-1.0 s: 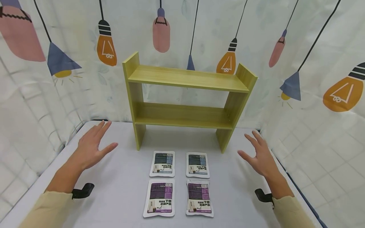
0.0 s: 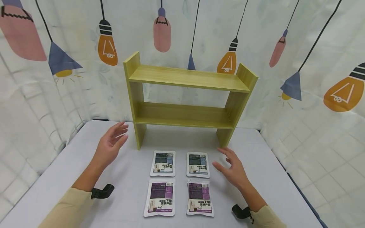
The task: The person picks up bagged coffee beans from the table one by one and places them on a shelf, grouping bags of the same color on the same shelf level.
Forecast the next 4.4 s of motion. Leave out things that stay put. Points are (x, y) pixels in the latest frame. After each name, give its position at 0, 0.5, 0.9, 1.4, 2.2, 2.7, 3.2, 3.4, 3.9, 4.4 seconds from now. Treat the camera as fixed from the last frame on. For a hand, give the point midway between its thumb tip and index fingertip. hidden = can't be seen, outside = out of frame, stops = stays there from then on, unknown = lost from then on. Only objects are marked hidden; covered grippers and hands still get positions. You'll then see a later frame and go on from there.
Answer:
left hand: (118, 130) (120, 120) (122, 114) (126, 109) (127, 106) stops
right hand: (210, 157) (200, 159) (198, 158) (194, 159) (193, 163) stops

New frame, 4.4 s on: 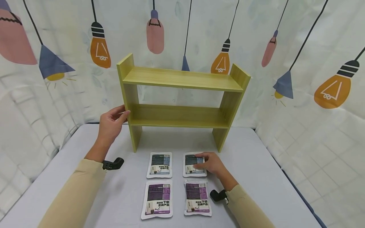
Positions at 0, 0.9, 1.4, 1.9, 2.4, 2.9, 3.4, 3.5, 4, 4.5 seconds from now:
blue-labeled white coffee bag: (194, 164) (195, 164) (196, 164) (196, 163) (196, 159) (200, 152) (202, 145) (202, 145) (204, 141) (205, 136)
right hand: (188, 163) (189, 162) (190, 163) (191, 161) (192, 157) (195, 149) (199, 142) (199, 141) (201, 137) (203, 133)

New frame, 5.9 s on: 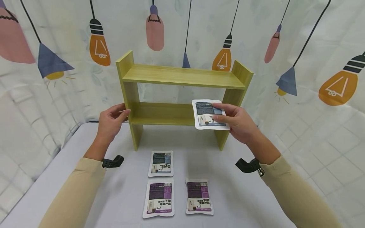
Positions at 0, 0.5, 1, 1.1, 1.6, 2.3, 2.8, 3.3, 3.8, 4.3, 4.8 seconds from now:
blue-labeled white coffee bag: (210, 114) (212, 107) (213, 101) (214, 99) (216, 95) (215, 89) (213, 87) (212, 86) (212, 83) (212, 82) (211, 80)
right hand: (208, 110) (210, 102) (211, 95) (212, 94) (215, 88) (214, 83) (213, 86) (212, 85) (211, 82) stops

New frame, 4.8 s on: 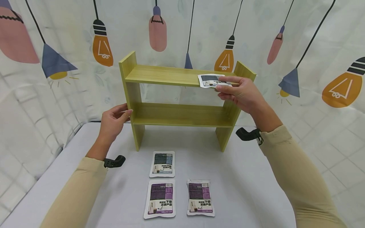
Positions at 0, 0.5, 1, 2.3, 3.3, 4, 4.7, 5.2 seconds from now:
right hand: (213, 81) (212, 80) (212, 78) (211, 79) (213, 79) (211, 93) (200, 117) (192, 131)

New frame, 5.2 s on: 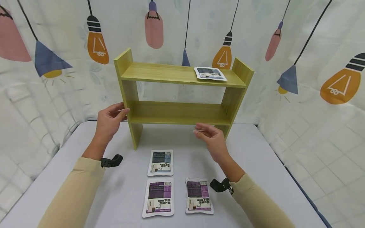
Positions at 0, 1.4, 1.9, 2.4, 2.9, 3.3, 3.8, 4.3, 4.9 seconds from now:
right hand: (189, 130) (162, 159) (160, 161) (156, 162) stops

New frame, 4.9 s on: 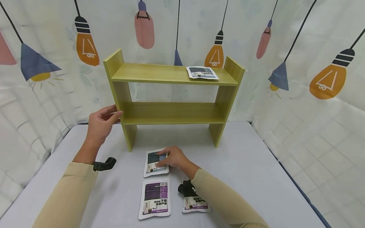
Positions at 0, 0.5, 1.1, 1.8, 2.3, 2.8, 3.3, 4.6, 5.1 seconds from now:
blue-labeled white coffee bag: (157, 162) (156, 162) (157, 162) (156, 162) (155, 162) (156, 162) (156, 162) (157, 152) (157, 148)
right hand: (149, 162) (149, 162) (149, 162) (149, 162) (149, 163) (150, 164) (151, 163) (153, 156) (153, 152)

